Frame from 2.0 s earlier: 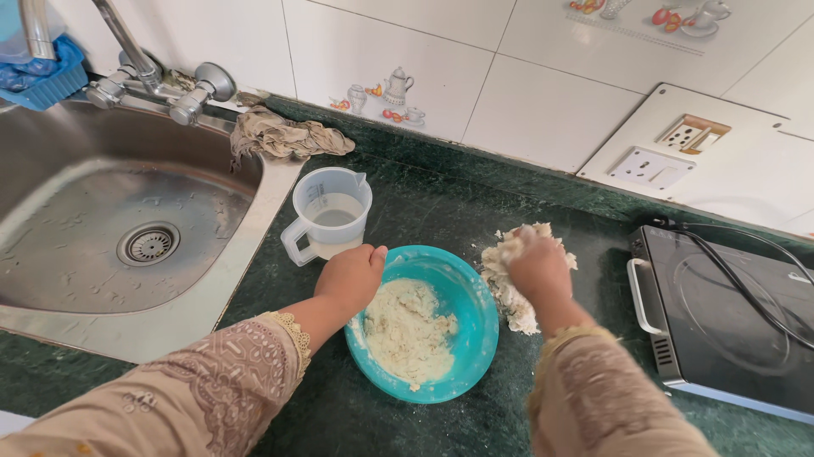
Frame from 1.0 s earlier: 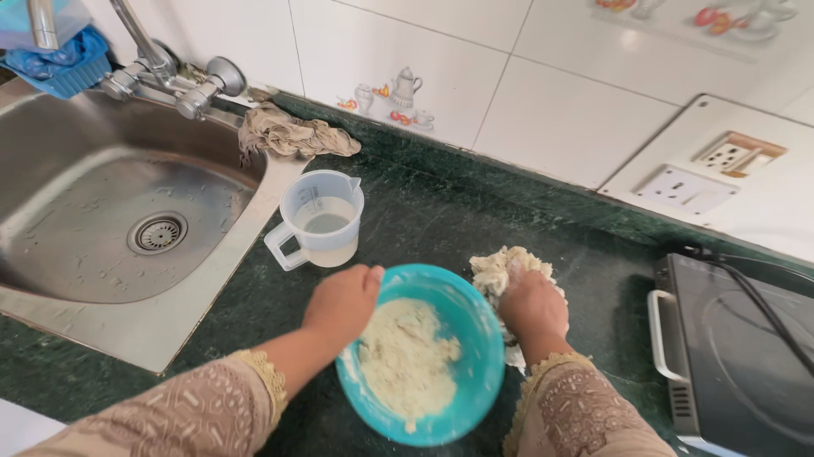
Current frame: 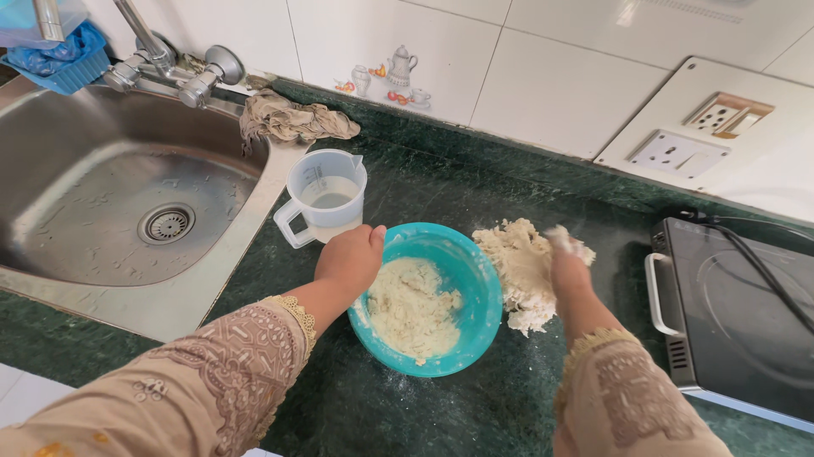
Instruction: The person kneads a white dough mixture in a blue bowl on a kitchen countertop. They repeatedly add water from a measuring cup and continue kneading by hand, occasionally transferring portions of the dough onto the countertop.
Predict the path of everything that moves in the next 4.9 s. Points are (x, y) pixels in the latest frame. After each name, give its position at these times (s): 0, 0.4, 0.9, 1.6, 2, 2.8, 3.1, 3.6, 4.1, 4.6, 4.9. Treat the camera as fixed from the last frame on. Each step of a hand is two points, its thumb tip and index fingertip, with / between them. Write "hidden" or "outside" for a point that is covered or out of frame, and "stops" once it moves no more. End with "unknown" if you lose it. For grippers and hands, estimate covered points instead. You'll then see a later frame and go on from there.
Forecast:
turquoise plastic bowl: (425, 300) (429, 288) (399, 290) (396, 305) (400, 303) (389, 325) (390, 335) (382, 346) (391, 352) (383, 351) (376, 341)
crumbly heap of dough: (524, 269) (511, 267) (501, 266) (522, 268) (517, 270) (508, 271) stops
floury white dough mixture: (412, 308) (412, 308) (412, 308) (412, 308) (412, 308) (412, 308) (390, 326) (375, 338) (388, 340) (389, 331) (372, 338)
left hand: (382, 226)/(371, 248) (387, 220)/(377, 240) (357, 227)/(348, 248) (354, 236)/(345, 255) (352, 236)/(342, 255) (355, 239)/(349, 264) (375, 234)/(367, 259) (375, 238)/(367, 262) (379, 240)/(373, 264) (369, 250)/(367, 269) (357, 249)/(356, 266)
right hand: (545, 233)/(557, 236) (491, 267)/(500, 242) (500, 250)/(513, 238) (574, 258)/(585, 228) (571, 267)/(569, 245) (515, 263)/(515, 236) (426, 281)/(425, 269) (390, 350)/(395, 331) (398, 359)/(413, 354) (428, 304)/(424, 295) (409, 304)/(420, 288)

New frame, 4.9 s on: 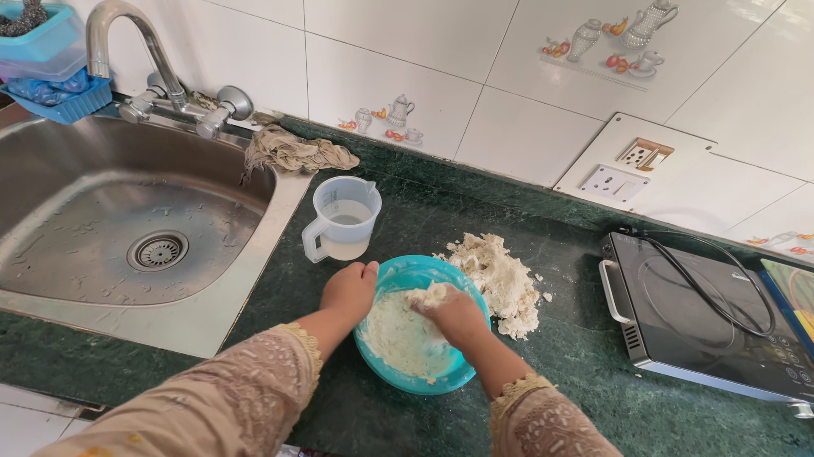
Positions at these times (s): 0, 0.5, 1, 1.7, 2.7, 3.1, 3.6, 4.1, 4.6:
turquoise plastic bowl: (422, 325) (424, 324) (424, 324) (424, 324) (424, 324) (424, 324) (453, 323) (464, 325) (468, 328)
clear plastic measuring cup: (345, 218) (345, 218) (347, 229) (352, 251) (328, 229) stops
floury white dough mixture: (408, 330) (408, 329) (408, 330) (408, 330) (405, 329) (417, 326) (429, 329) stops
left hand: (375, 263)/(368, 280) (323, 236)/(289, 247) (332, 218)/(329, 240) (354, 235)/(323, 238) (305, 218)/(304, 222) (353, 243)/(343, 226) (407, 270)/(393, 285) stops
right hand: (422, 310)/(427, 298) (440, 311)/(442, 304) (442, 305)/(440, 295) (441, 316)/(439, 299) (440, 321)/(432, 308) (435, 353)/(432, 313) (450, 334)/(447, 322) (451, 316)/(453, 306) (460, 321)/(453, 290)

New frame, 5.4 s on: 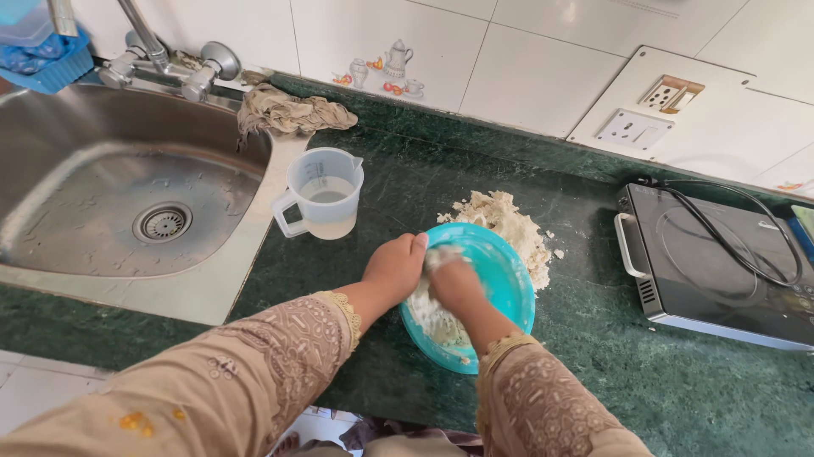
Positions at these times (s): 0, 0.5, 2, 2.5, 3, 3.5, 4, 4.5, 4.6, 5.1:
turquoise plastic bowl: (467, 298) (457, 286) (452, 289) (456, 287) (458, 272) (454, 276) (464, 282) (452, 281) (455, 276) (456, 275)
floury white dough mixture: (440, 302) (444, 294) (437, 302) (441, 302) (446, 258) (439, 275) (448, 279) (444, 282) (448, 283) (437, 260)
left hand: (422, 233)/(416, 250) (431, 220)/(423, 239) (425, 223)/(417, 241) (434, 218)/(426, 238) (431, 212)/(423, 234) (414, 216)/(409, 234) (438, 219)/(429, 238) (441, 211)/(427, 227) (442, 206)/(428, 224) (437, 204)/(424, 222)
right hand: (432, 277)/(433, 269) (446, 337)/(466, 300) (432, 268)/(434, 270) (440, 317)/(463, 319) (438, 255)/(437, 247) (445, 267)/(448, 259) (475, 257)/(469, 265) (453, 290)/(465, 270) (449, 305)/(471, 270) (422, 251)/(434, 240)

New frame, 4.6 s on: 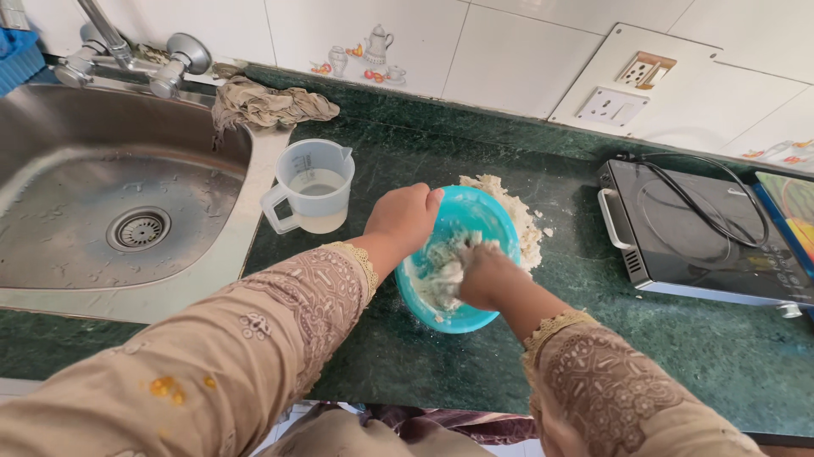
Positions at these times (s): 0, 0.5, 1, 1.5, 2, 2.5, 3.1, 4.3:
turquoise plastic bowl: (457, 259) (456, 258) (445, 261) (445, 262) (449, 273) (454, 275) (456, 276) (445, 274)
floury white dough mixture: (444, 268) (432, 246) (431, 246) (432, 266) (416, 277) (447, 282) (426, 276) (458, 265)
left hand: (435, 191)/(422, 210) (430, 189)/(417, 209) (407, 196)/(401, 218) (404, 199)/(397, 219) (427, 205)/(414, 221) (430, 206)/(417, 223) (421, 210)/(411, 231) (406, 210)/(398, 231)
right hand: (447, 290)/(465, 254) (417, 238)/(427, 227) (463, 259)/(463, 264) (456, 255)/(459, 256) (407, 278)/(409, 269) (452, 279)/(458, 258) (419, 272)/(421, 266) (476, 232)/(473, 234)

